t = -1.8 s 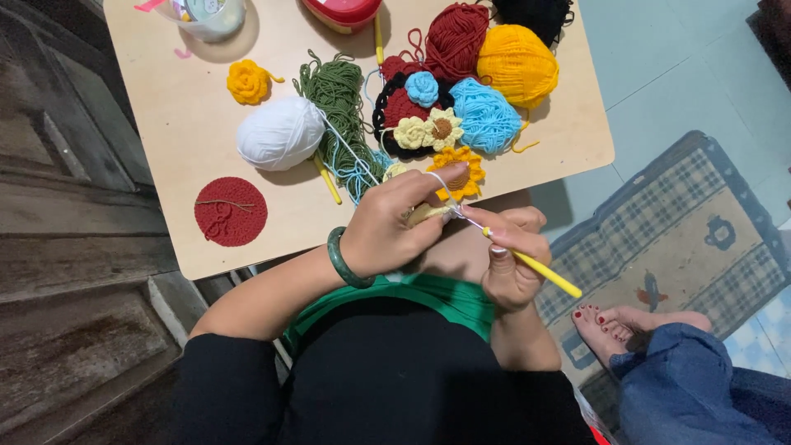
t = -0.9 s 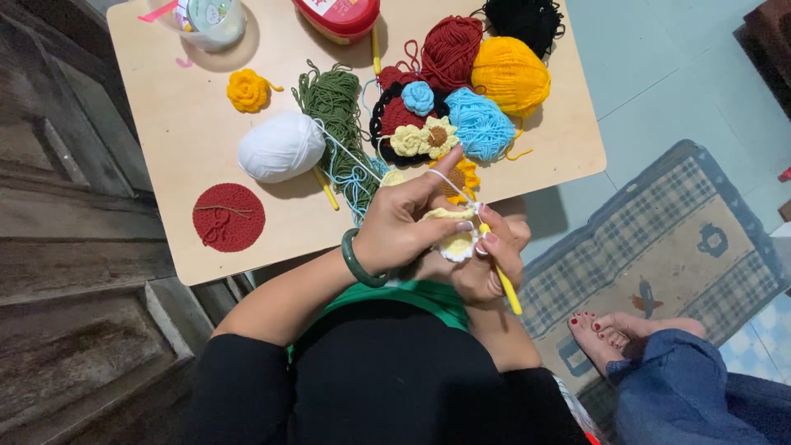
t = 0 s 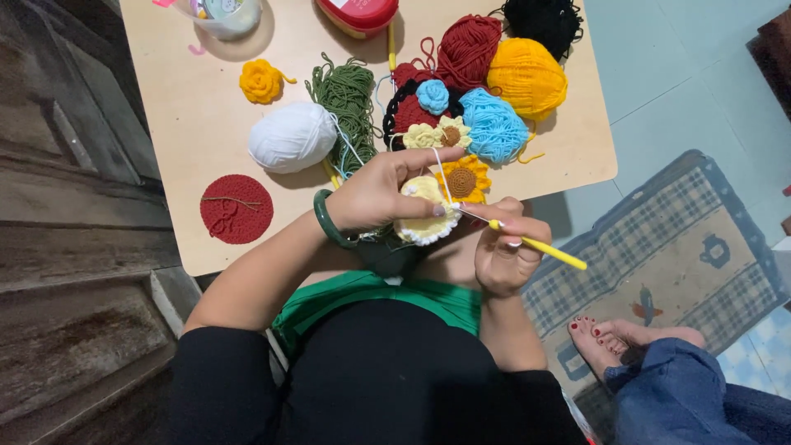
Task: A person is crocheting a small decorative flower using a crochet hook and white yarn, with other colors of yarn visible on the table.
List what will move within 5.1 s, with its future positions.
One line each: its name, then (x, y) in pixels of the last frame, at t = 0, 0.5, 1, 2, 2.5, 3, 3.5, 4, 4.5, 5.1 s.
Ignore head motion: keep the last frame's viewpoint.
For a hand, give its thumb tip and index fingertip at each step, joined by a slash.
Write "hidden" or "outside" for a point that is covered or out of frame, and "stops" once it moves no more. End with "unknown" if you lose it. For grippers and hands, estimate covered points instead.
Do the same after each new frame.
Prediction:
yellow-handled crochet hook: (524, 240) (508, 265) (520, 254) (521, 256) (526, 236) (528, 239) (529, 241) (532, 255) (530, 254) (539, 243)
pale yellow crochet piece with white edging: (428, 213) (420, 220) (441, 203) (457, 226) (449, 225) (442, 224) (440, 226) (435, 225) (433, 228) (442, 223)
white yarn ball: (293, 137) (293, 137) (293, 137) (298, 154) (305, 179) stops
left hand: (445, 216)/(464, 146) (445, 214)/(473, 163) (459, 210)/(473, 157) (482, 220)/(498, 149) (469, 223)/(482, 132) (461, 228)/(476, 141) (459, 229)/(484, 148) (450, 230)/(486, 156) (445, 232)/(496, 161) (450, 231)/(495, 167)
right hand: (519, 246)/(502, 233) (481, 270)/(464, 250) (503, 254)/(485, 239) (514, 246)/(506, 241) (518, 232)/(512, 222) (516, 235)/(509, 229) (518, 240)/(505, 234) (512, 252)/(493, 246) (506, 255)/(489, 250) (524, 244)/(506, 242)

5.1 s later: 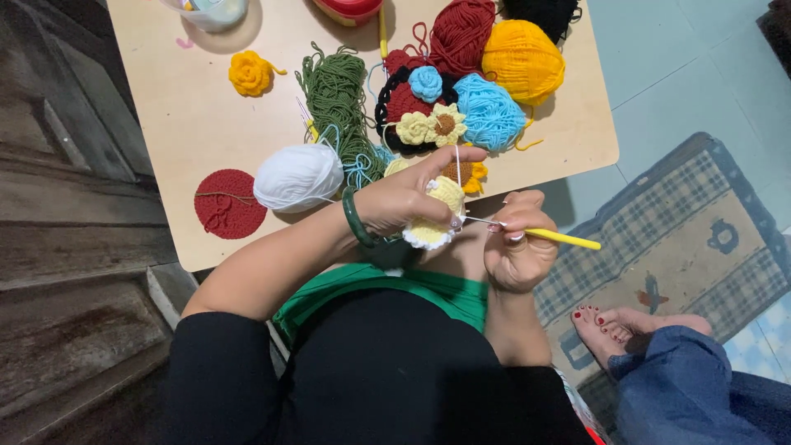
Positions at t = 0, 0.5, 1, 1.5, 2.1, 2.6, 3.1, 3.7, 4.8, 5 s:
yellow-handled crochet hook: (535, 231) (532, 226) (516, 250) (504, 235) (525, 207) (508, 192) (502, 194) (495, 196) (494, 258) (517, 238)
pale yellow crochet piece with white edging: (435, 214) (434, 214) (455, 213) (453, 214) (466, 204) (461, 217) (452, 220) (446, 220) (456, 253) (460, 247)
left hand: (443, 221)/(488, 154) (445, 220)/(488, 162) (473, 209)/(489, 142) (462, 207)/(475, 134) (410, 177)/(399, 167) (436, 202)/(447, 169) (418, 199)/(445, 195) (414, 206)/(431, 212) (475, 229)/(482, 196) (467, 225)/(473, 184)
right hand: (520, 233)/(501, 231) (518, 225)/(499, 226) (492, 229)/(492, 225) (481, 219)/(487, 214) (519, 205)/(511, 199) (511, 192)/(500, 186) (502, 194)/(490, 190) (486, 196)/(473, 196) (466, 269)/(469, 257) (506, 239)/(504, 240)

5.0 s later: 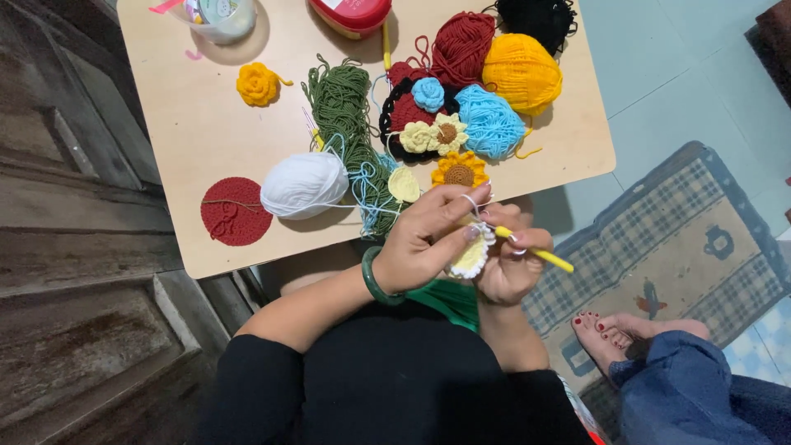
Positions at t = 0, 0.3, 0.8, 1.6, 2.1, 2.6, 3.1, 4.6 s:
yellow-handled crochet hook: (524, 244) (508, 261) (518, 265) (537, 252) (535, 238) (497, 271) (524, 257) (521, 257)
pale yellow crochet piece with white edging: (470, 252) (466, 246) (461, 250) (448, 253) (444, 251) (459, 255) (451, 253) (449, 255)
left hand: (476, 231)/(482, 191) (472, 227)/(471, 187) (479, 235)/(479, 177) (468, 240)/(477, 183) (467, 240)/(482, 185) (482, 238)/(489, 180) (472, 242)/(486, 185) (475, 241)/(492, 177)
right hand: (514, 244)/(512, 246) (476, 263)/(485, 254) (499, 279)/(495, 265) (532, 258)/(526, 252) (540, 239)/(527, 236) (471, 266)/(480, 271) (522, 266)/(516, 259) (513, 260)/(510, 255)

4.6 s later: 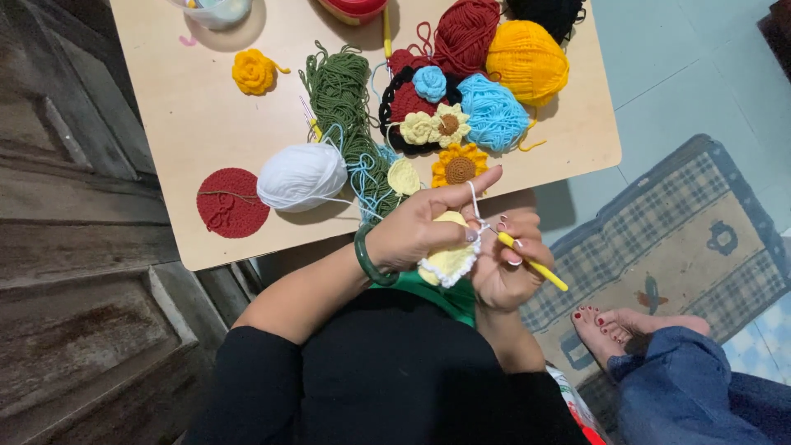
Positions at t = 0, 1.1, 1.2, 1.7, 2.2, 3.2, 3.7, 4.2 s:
yellow-handled crochet hook: (523, 252) (517, 261) (523, 251) (528, 225) (524, 218) (548, 257) (531, 271) (511, 278)
pale yellow crochet piece with white edging: (450, 250) (456, 253) (457, 250) (458, 242) (456, 242) (447, 228) (446, 224) (449, 234)
left hand: (476, 236)/(495, 170) (471, 235)/(494, 186) (476, 235)/(496, 189) (472, 224)/(482, 157) (466, 233)/(477, 168) (457, 225)/(477, 177) (453, 221)/(472, 173) (468, 229)/(476, 202)
right hand: (514, 255)/(511, 250) (500, 262)/(499, 256) (513, 254)/(510, 250) (530, 227)/(520, 223) (523, 221)/(512, 217) (533, 261)/(517, 253) (509, 262)/(500, 256) (487, 277)/(491, 259)

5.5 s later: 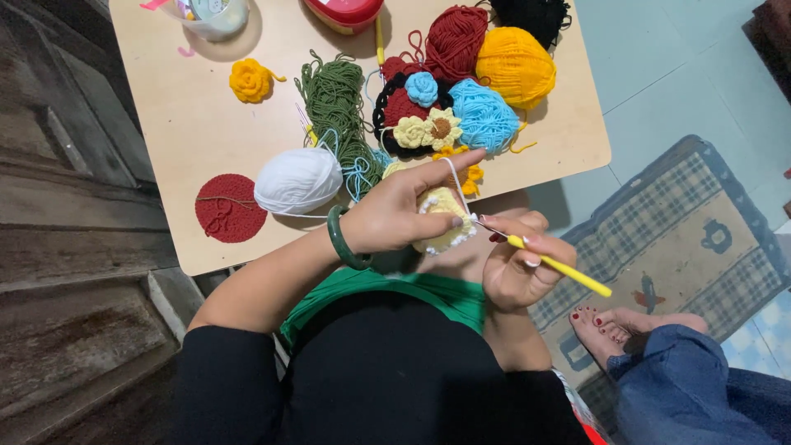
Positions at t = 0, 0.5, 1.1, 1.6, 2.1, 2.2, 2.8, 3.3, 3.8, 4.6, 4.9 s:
yellow-handled crochet hook: (541, 257) (520, 274) (524, 259) (523, 255) (523, 237) (519, 230) (528, 236) (539, 245) (540, 243) (525, 246) (532, 227)
pale yellow crochet piece with white edging: (444, 222) (436, 232) (450, 218) (452, 219) (457, 223) (456, 224) (443, 232) (439, 236) (438, 239) (471, 230) (469, 228)
left hand: (455, 218)/(479, 144) (450, 224)/(492, 169) (476, 236)/(485, 137) (485, 243)/(497, 147) (487, 241)/(500, 147) (487, 238)/(499, 145) (469, 230)/(480, 140) (460, 227)/(472, 139) (459, 226)/(472, 140) (481, 234)/(494, 152) (473, 231)/(490, 172)
right hand: (535, 260)/(527, 242) (502, 291)/(485, 265) (514, 262)/(497, 249) (517, 254)/(499, 244) (526, 235)/(510, 233) (527, 227)/(512, 223) (530, 233)/(511, 235) (530, 248)/(504, 246) (533, 249)/(503, 248) (510, 247)/(501, 228) (523, 219)/(509, 210)

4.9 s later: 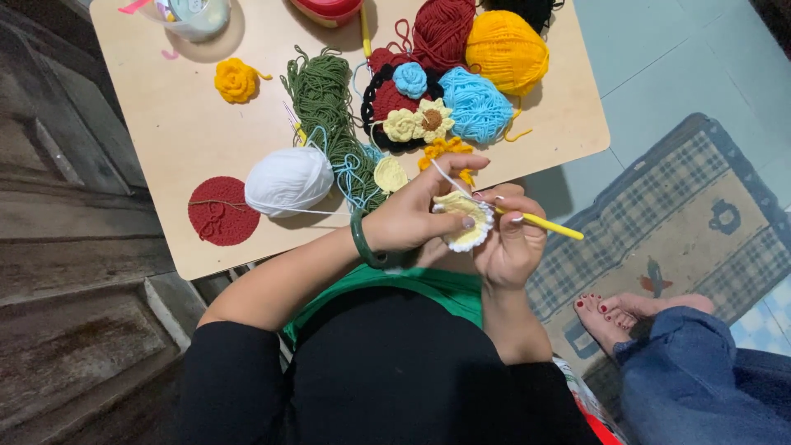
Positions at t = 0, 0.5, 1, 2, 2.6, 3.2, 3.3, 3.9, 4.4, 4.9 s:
yellow-handled crochet hook: (529, 218) (499, 195) (494, 191) (480, 257) (516, 244) (526, 241) (528, 238) (494, 260) (519, 240) (517, 231)
pale yellow crochet piece with white edging: (463, 221) (456, 232) (448, 229) (458, 226) (444, 240) (434, 246) (431, 247) (450, 245) (435, 242) (433, 243)
left hand: (468, 224)/(483, 163) (412, 186)/(410, 194) (420, 200)/(423, 184) (464, 218)/(465, 174) (465, 226)/(465, 180) (454, 235)/(469, 193) (452, 236)/(470, 195) (474, 229)/(483, 178) (456, 227)/(475, 182) (457, 229)/(486, 184)
right hand: (520, 210)/(505, 201) (496, 193)/(476, 192) (487, 190)/(470, 191) (449, 240)/(462, 240) (508, 249)/(499, 238) (522, 249)/(505, 242) (527, 248)/(507, 241) (475, 242)/(474, 250) (511, 239)/(502, 234) (514, 231)/(503, 225)

